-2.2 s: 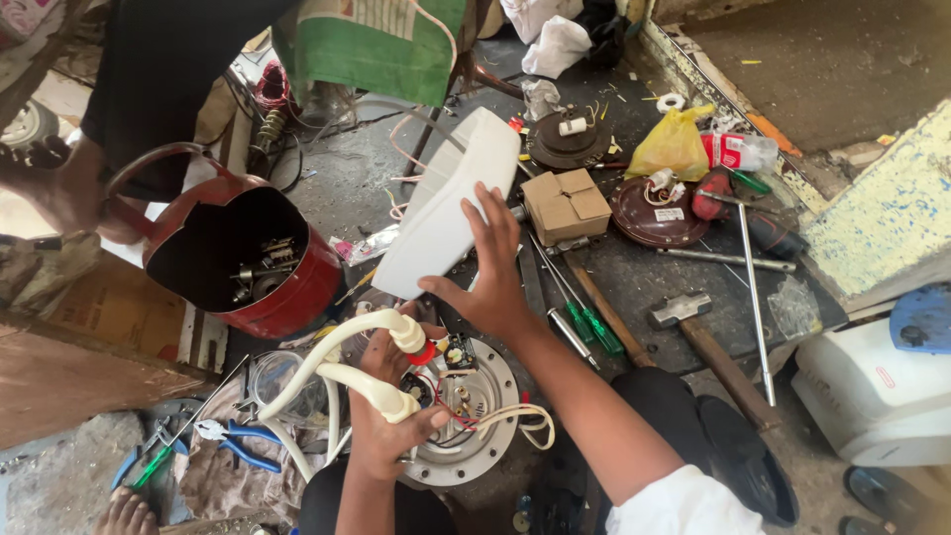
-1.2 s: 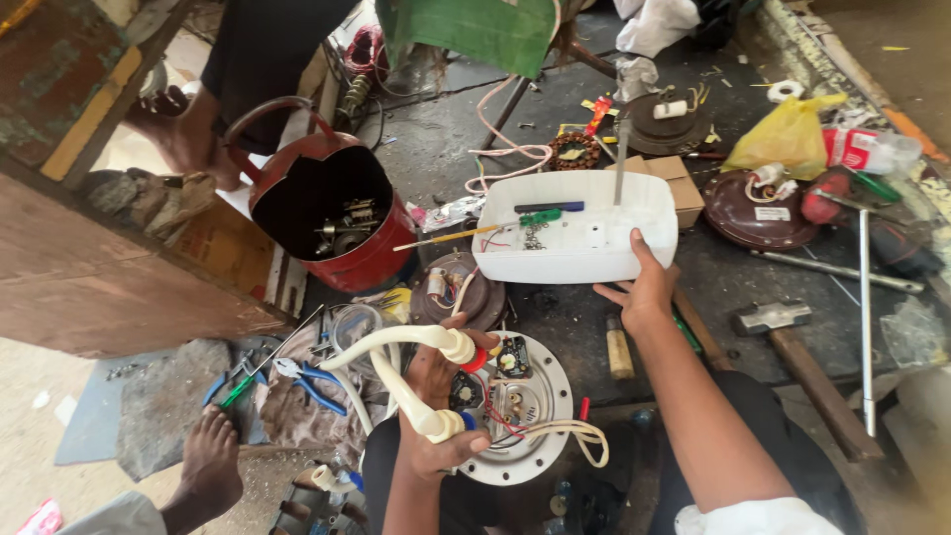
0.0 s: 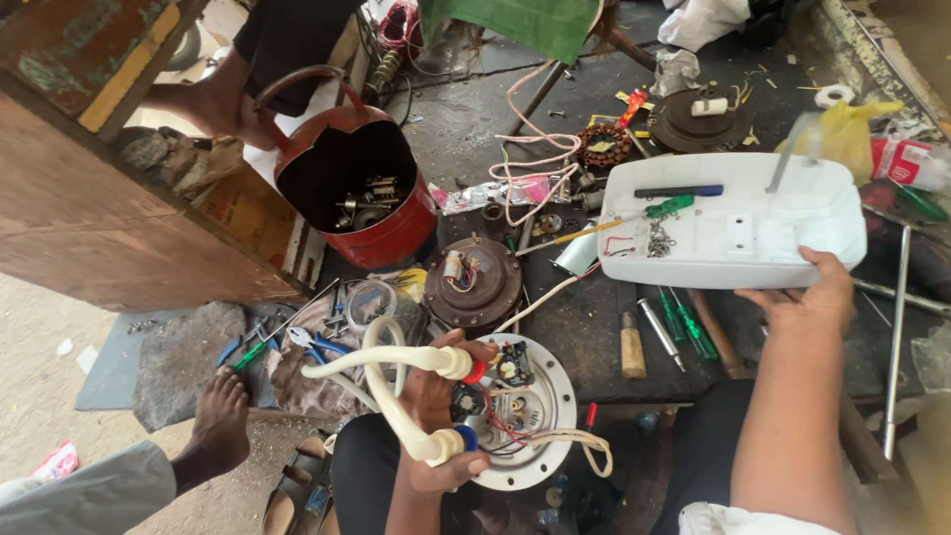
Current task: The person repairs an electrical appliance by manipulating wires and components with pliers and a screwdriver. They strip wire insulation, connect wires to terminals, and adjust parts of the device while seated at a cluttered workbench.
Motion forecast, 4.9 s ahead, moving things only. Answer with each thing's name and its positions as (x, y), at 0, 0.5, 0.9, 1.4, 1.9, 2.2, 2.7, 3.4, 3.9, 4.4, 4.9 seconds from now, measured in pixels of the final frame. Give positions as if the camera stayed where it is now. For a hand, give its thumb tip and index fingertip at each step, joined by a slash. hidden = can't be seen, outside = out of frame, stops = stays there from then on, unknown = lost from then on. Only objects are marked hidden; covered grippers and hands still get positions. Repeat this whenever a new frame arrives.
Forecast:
white plastic appliance cover: (731, 220) (682, 217) (665, 223) stops
water heater assembly with hoses and wires: (505, 409) (514, 412) (505, 414) (510, 415) (512, 413) (510, 411) (510, 408) (512, 407) (512, 405) (511, 402) (519, 366)
left hand: (486, 456)/(455, 331) (501, 458)/(461, 331) (499, 460)/(461, 333) (513, 455)/(483, 320) (513, 453)/(480, 318) (508, 449)/(477, 319) (505, 443)/(471, 317) (500, 442)/(466, 318) (500, 436)/(467, 315) (496, 443)/(467, 319) (501, 356)/(466, 266)
right hand: (808, 246)/(794, 253) (736, 246)/(738, 247) (723, 276)/(717, 280) (631, 318)/(629, 320) (668, 297)/(661, 284) (620, 327)/(660, 286) (617, 324)/(643, 295) (612, 327)/(631, 303) (608, 331)/(626, 308) (605, 336)/(621, 309) (620, 356)/(640, 327)

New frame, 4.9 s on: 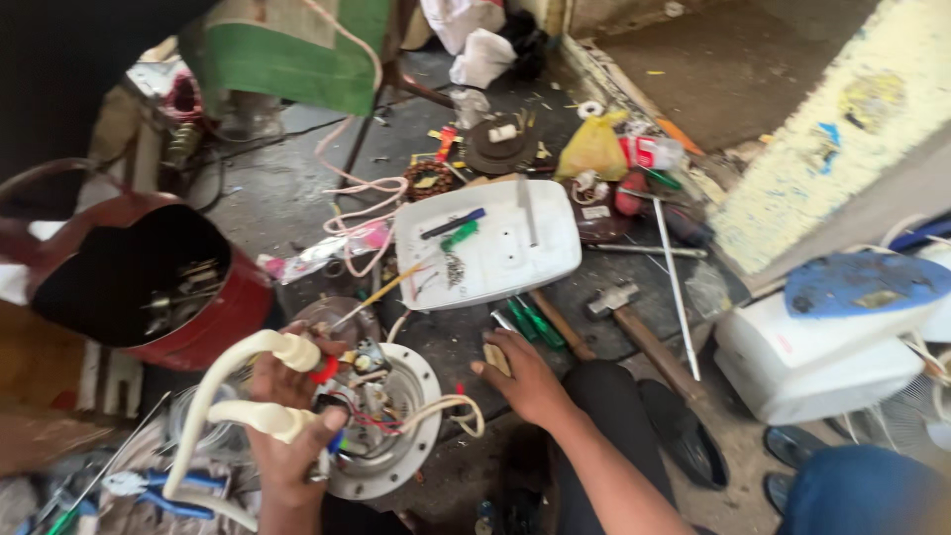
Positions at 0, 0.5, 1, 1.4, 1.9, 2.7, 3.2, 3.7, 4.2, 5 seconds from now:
water heater assembly with hoses and wires: (369, 416) (366, 398) (365, 405) (368, 406) (376, 399) (380, 395) (389, 394) (382, 396) (375, 403) (373, 386)
left hand: (341, 414)/(288, 331) (325, 383)/(293, 299) (327, 410)/(311, 305) (345, 399)/(327, 296) (383, 375)/(357, 287) (388, 367)/(361, 279) (406, 366)/(371, 289) (399, 374)/(358, 286) (385, 375)/(357, 290) outside
right hand: (478, 367)/(490, 335) (482, 386)/(492, 361) (470, 381)/(480, 356) (469, 368)/(469, 352) (399, 427)/(398, 383) (430, 426)/(421, 397) (405, 527)/(386, 472) (434, 486)/(434, 421) (396, 398)/(399, 379) (401, 375)/(407, 374)

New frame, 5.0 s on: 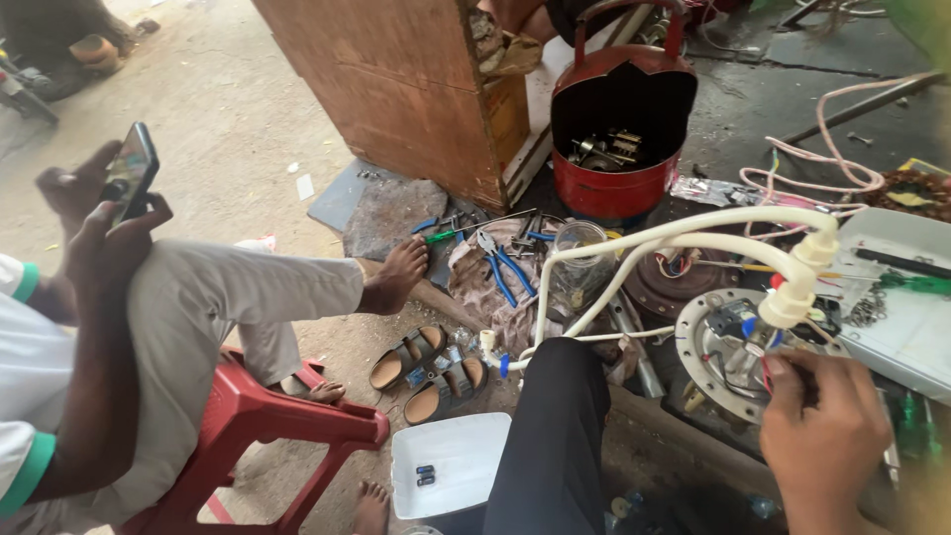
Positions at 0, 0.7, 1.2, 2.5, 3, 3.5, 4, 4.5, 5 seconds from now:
water heater assembly with hoses and wires: (743, 349) (752, 384) (756, 374) (762, 371) (833, 401) (875, 406) (814, 380) (749, 350) (770, 349)
blue-handled pliers: (501, 262) (501, 262) (501, 262) (771, 266) (811, 280) (856, 312) outside (834, 430) (821, 410)
left hand: (296, 407)/(291, 403) (430, 389)/(434, 385) (502, 286)/(497, 289) (765, 328)/(758, 344) (867, 335)/(847, 343) (893, 348)/(842, 367) (826, 297)/(816, 219) (755, 270)/(803, 243) (789, 266)/(835, 253)
right hand: (784, 366)/(790, 370) (797, 410)/(801, 407) (812, 399)/(815, 393) (790, 379)/(803, 364) (770, 417)/(842, 371) (784, 441)/(804, 378) outside (893, 433)/(889, 434) (833, 364)/(852, 359)

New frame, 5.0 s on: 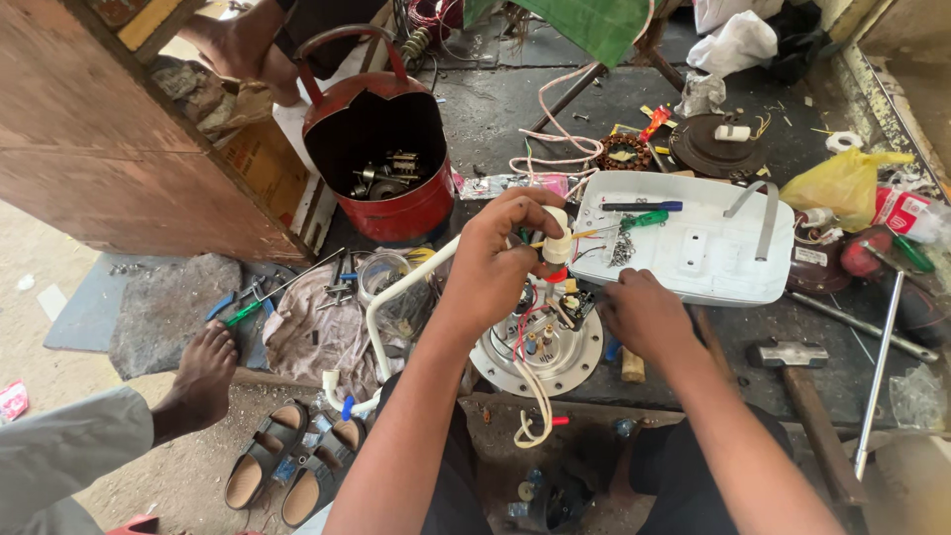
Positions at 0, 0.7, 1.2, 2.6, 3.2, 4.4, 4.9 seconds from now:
water heater assembly with hoses and wires: (536, 334) (538, 333) (538, 340) (549, 353) (551, 341) stops
blue-handled pliers: (611, 348) (739, 299) (583, 292) (583, 288) (590, 291) (596, 293) (590, 282)
left hand: (527, 257)/(551, 238) (544, 255)/(560, 233) (549, 248)/(566, 233) (527, 194)/(580, 211) (536, 187)/(579, 195) (554, 188)/(596, 203) (547, 182)/(593, 196)
right hand: (604, 309)/(614, 301) (764, 273)/(795, 219) (582, 279)/(604, 180) (571, 285)/(565, 201) (583, 292)/(576, 181) (611, 291)/(574, 200) (575, 284)/(576, 190)

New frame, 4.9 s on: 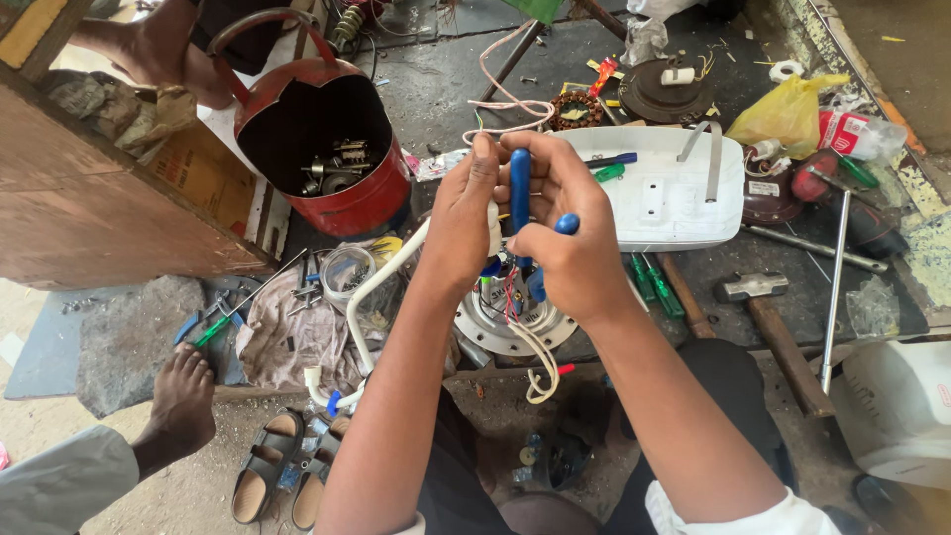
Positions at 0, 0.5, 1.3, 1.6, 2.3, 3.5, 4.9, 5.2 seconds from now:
blue-handled pliers: (532, 235) (516, 250) (539, 226) (592, 216) (532, 209) (529, 232) (708, 255) (652, 292)
left hand: (480, 141)/(531, 150) (479, 147)/(507, 190) (478, 140)/(510, 185) (462, 141)/(492, 186) (430, 147)/(490, 158) (438, 138)/(495, 159) (429, 150)/(500, 163) (433, 143)/(494, 159)
right hand: (521, 240)/(507, 144) (546, 232)/(496, 159) (537, 221)/(505, 152) (533, 235)/(481, 152) (501, 217)/(471, 150) (509, 234)/(469, 149) (820, 168)/(808, 130) (686, 255)/(713, 240)

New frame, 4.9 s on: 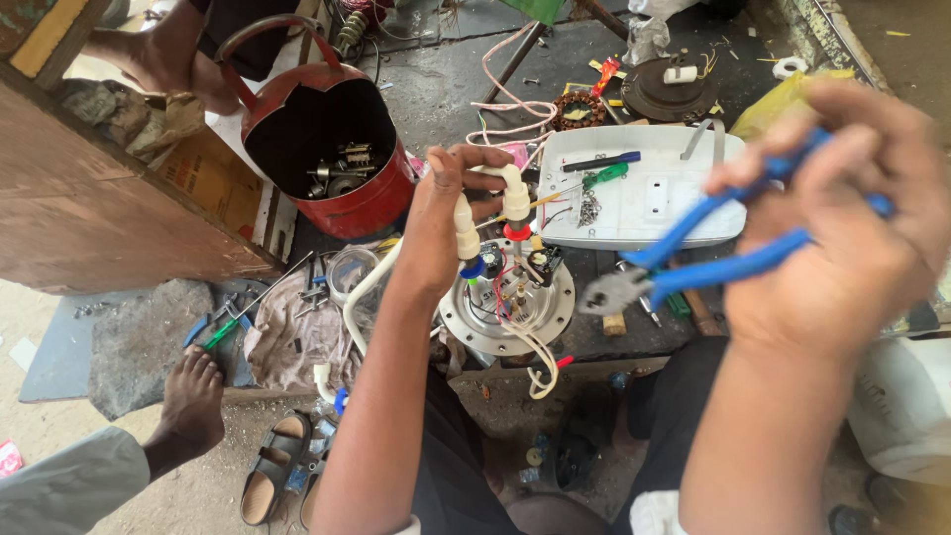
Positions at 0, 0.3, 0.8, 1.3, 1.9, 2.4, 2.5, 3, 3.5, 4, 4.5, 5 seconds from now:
water heater assembly with hoses and wires: (507, 297) (506, 293) (507, 292) (502, 303) (497, 317) (495, 314) (495, 316) (498, 312) (510, 291) (513, 271) (507, 272) (508, 277)
blue-handled pliers: (706, 253) (655, 291) (604, 297) (664, 255) stops
left hand: (430, 152)/(501, 164) (435, 146)/(495, 161) (438, 150)/(492, 164) (518, 213)/(486, 183) (507, 351)/(509, 324) (499, 357)/(513, 321) (497, 357)/(511, 324) (514, 354)/(514, 331) (526, 324)/(527, 298) (531, 292)/(531, 282) (520, 294)/(527, 276) (519, 295)/(526, 277)
right hand: (819, 165)/(806, 127) (690, 254)/(717, 239) (599, 302)/(638, 292) (541, 308)/(553, 263) (533, 335)/(536, 300) (533, 342)/(536, 304) (535, 340)/(538, 302) (543, 338)/(548, 299) (563, 304)/(562, 274) (563, 277)/(559, 253) stops

